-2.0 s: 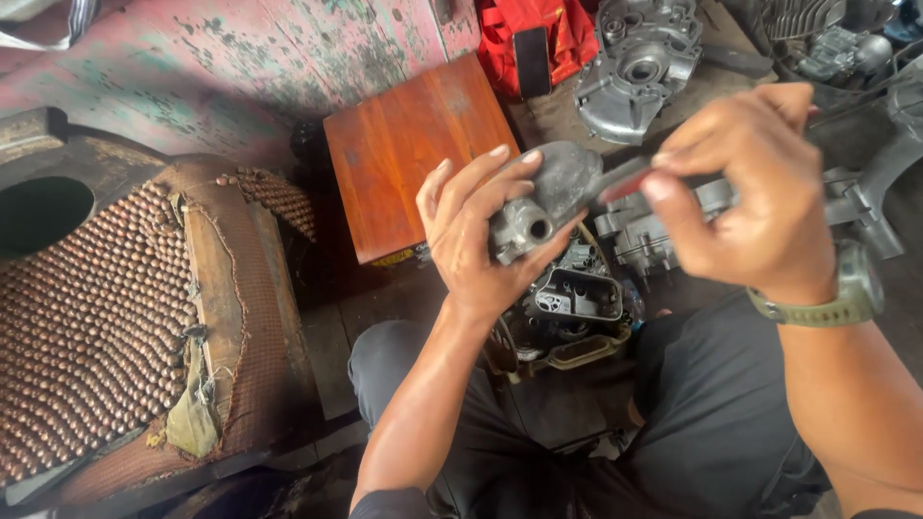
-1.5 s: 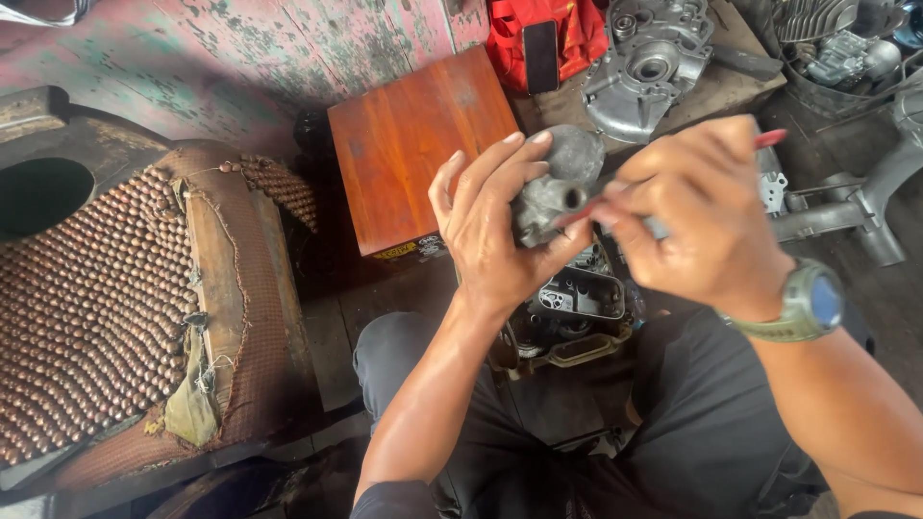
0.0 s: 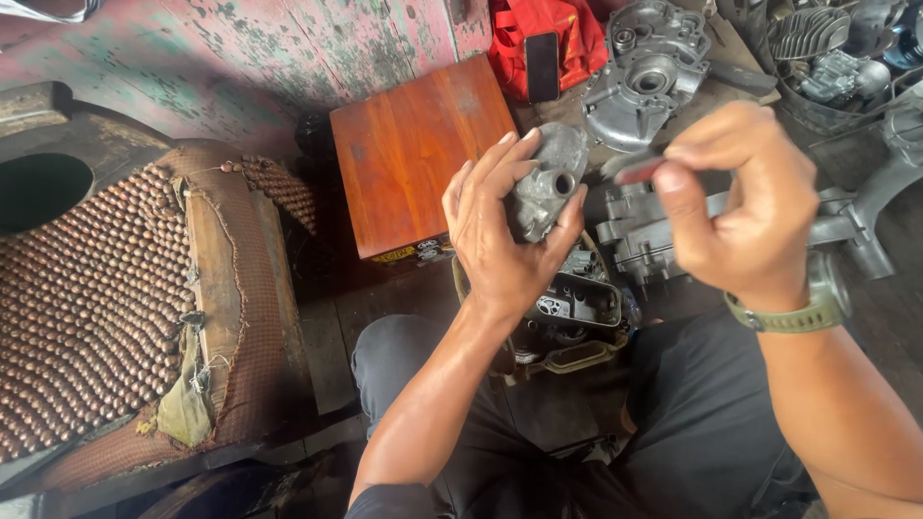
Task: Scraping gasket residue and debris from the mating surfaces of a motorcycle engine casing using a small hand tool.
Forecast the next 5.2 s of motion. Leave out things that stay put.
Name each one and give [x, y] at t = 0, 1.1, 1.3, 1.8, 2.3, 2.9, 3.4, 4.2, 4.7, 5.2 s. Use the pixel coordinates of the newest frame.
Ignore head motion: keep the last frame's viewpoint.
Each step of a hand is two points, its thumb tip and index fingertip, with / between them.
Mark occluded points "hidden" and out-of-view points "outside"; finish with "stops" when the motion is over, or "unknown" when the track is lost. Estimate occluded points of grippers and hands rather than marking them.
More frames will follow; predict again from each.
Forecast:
grey metal engine cover with spout: [548, 180] [584, 201] [595, 201] [589, 217] [574, 209] [577, 207] [574, 209] [546, 187] [537, 182] [539, 178]
small red-handled wire brush: [675, 163] [642, 197] [729, 157] [701, 171] [684, 161] [701, 158] [687, 174] [684, 151] [653, 162] [611, 212]
left hand: [581, 191]/[534, 164] [615, 219]/[575, 161] [527, 168]/[542, 134] [544, 157]/[557, 181] [523, 147]/[535, 178] [531, 148]/[529, 183] [531, 150]/[524, 185] [484, 148]/[491, 180] [472, 148]/[481, 180] [474, 153]/[483, 175]
right hand: [660, 172]/[674, 168] [588, 182]/[590, 153] [654, 145]/[639, 133] [652, 171]/[649, 115] [678, 173]/[687, 163] [669, 172]/[692, 190] [653, 184]/[676, 198] [688, 160]/[709, 138] [659, 172]/[665, 156] [599, 192]/[612, 192]

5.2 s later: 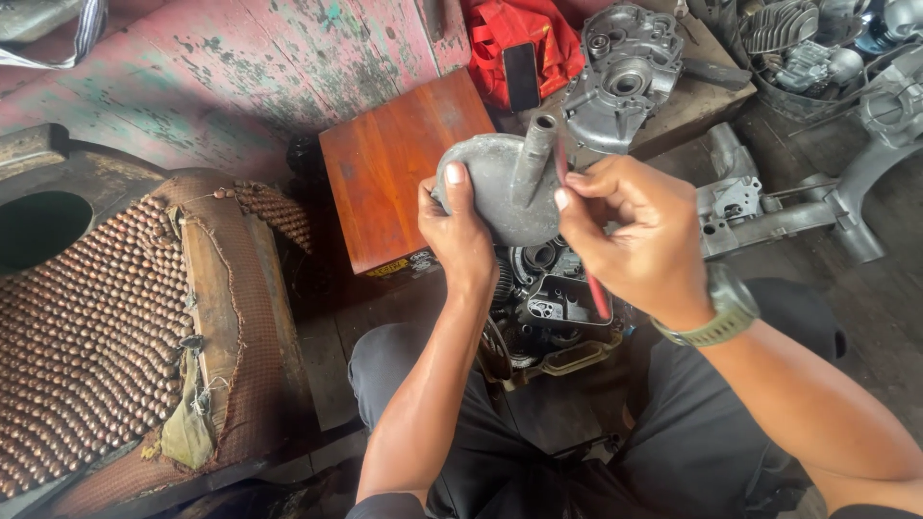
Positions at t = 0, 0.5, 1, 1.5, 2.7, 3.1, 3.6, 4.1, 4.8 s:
grey metal engine cover with spout: [513, 187] [502, 186] [505, 191] [496, 190] [494, 189] [494, 192] [488, 189] [488, 188] [503, 192]
small red-handled wire brush: [575, 216] [563, 222] [588, 229] [566, 260] [551, 288] [580, 232] [581, 221] [592, 218] [591, 215]
left hand: [449, 168]/[461, 188] [446, 174]/[457, 194] [437, 181]/[454, 199] [427, 182]/[445, 200] [427, 178]/[450, 198] [427, 181]/[450, 201] [418, 175]/[443, 192] [423, 180]/[442, 196] [438, 182]/[449, 199]
right hand: [562, 198]/[574, 197] [552, 201]/[560, 216] [576, 204]/[584, 221] [558, 233]/[570, 252] [542, 259]/[555, 281] [573, 217]/[575, 233] [579, 214]/[590, 244] [584, 211]/[603, 244] [585, 223]/[609, 228]

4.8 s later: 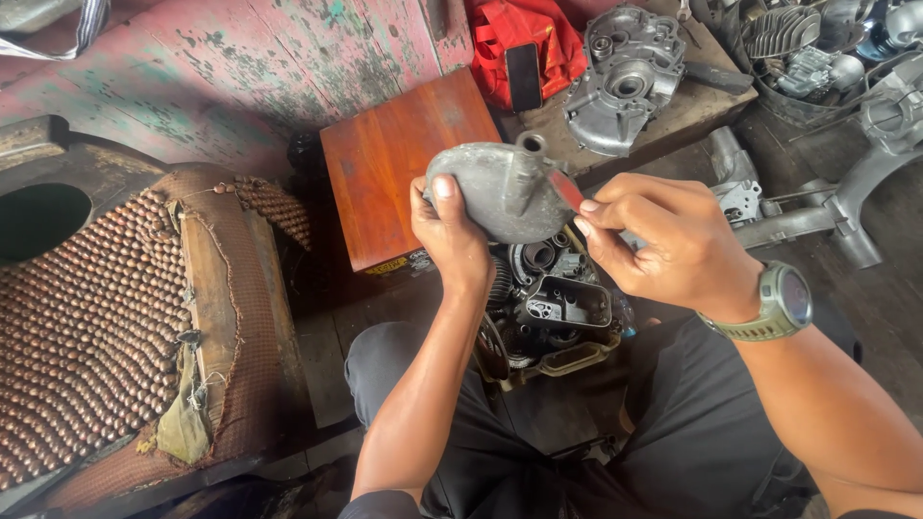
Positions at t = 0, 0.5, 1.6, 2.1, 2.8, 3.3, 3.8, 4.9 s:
grey metal engine cover with spout: [503, 190] [508, 195] [519, 178] [519, 177] [521, 180] [523, 186] stops
small red-handled wire brush: [591, 215] [586, 250] [593, 192] [596, 202] [600, 210] [605, 202] [610, 201] [607, 210]
left hand: [438, 180]/[449, 197] [460, 183]/[449, 190] [537, 194]/[461, 210] [545, 201]/[465, 211] [552, 204]/[470, 211] [554, 206]/[474, 210] [557, 204]/[475, 209] [562, 214]/[481, 206]
right hand: [586, 223]/[609, 228] [574, 216]/[586, 231] [585, 172]/[582, 181] [589, 179]/[587, 190] [589, 177]/[594, 195] [593, 179]/[599, 196] [599, 179]/[602, 194] [600, 194]/[608, 194]

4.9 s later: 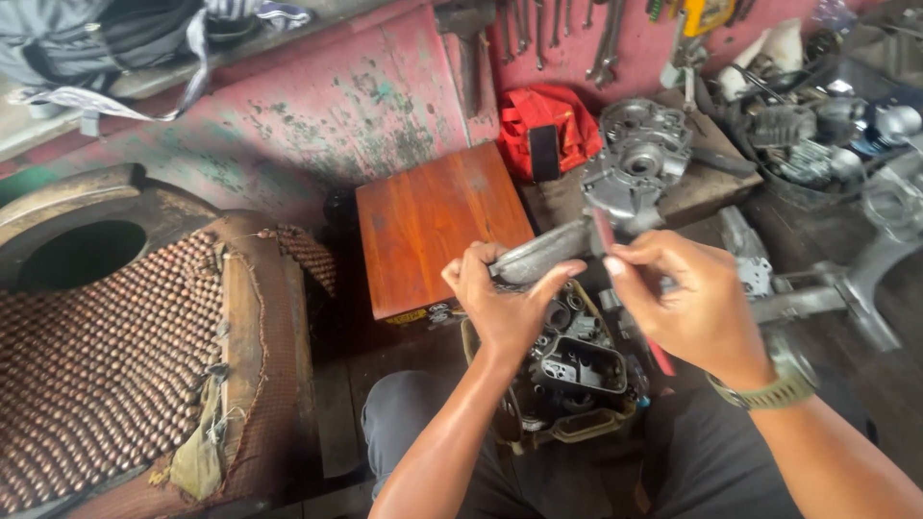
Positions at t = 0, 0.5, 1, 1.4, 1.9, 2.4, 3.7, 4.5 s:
grey metal engine cover with spout: [547, 251] [555, 250] [548, 260] [484, 284] [472, 274] [492, 289] [512, 293] [515, 297]
small red-handled wire brush: [623, 274] [631, 264] [617, 276] [597, 256] [563, 231] [582, 249] [606, 259] [610, 270]
left hand: [582, 275]/[508, 264] [585, 276]/[512, 261] [567, 295]/[504, 281] [481, 308]/[437, 308] [448, 273]/[429, 263] [475, 288]/[454, 275] [509, 292]/[485, 278] [514, 300]/[497, 277]
right hand: [617, 259]/[624, 260] [621, 251]/[633, 250] [609, 262]/[617, 263] [589, 251]/[582, 231] [562, 240]/[554, 236] [579, 267]/[569, 266] [592, 278]/[592, 284] [598, 284]/[596, 285]

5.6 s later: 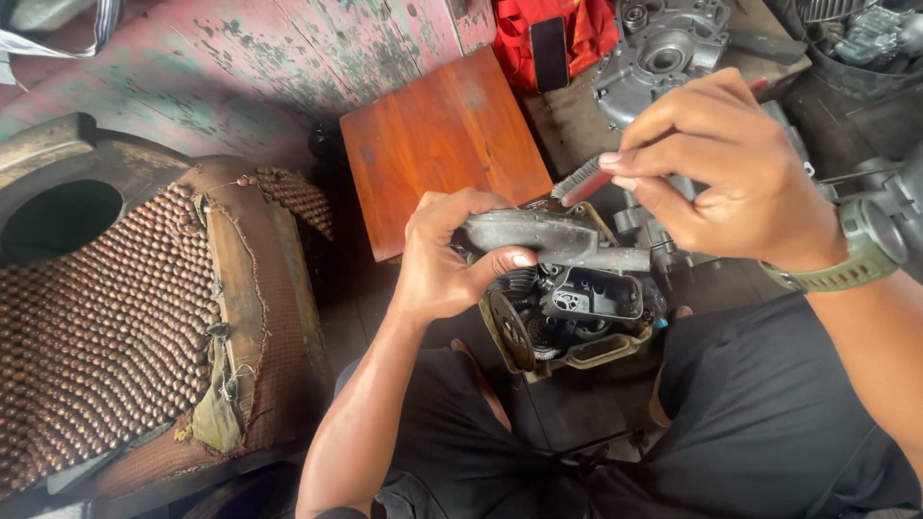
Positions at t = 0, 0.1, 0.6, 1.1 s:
grey metal engine cover with spout: [534, 236] [535, 231] [525, 218] [535, 211]
left hand: [529, 257]/[513, 220] [530, 256]/[513, 218] [526, 240]/[501, 202] [543, 240]/[508, 203]
right hand: [612, 172]/[620, 178] [631, 165]/[630, 171] [623, 189]/[616, 181] [618, 187]/[618, 187]

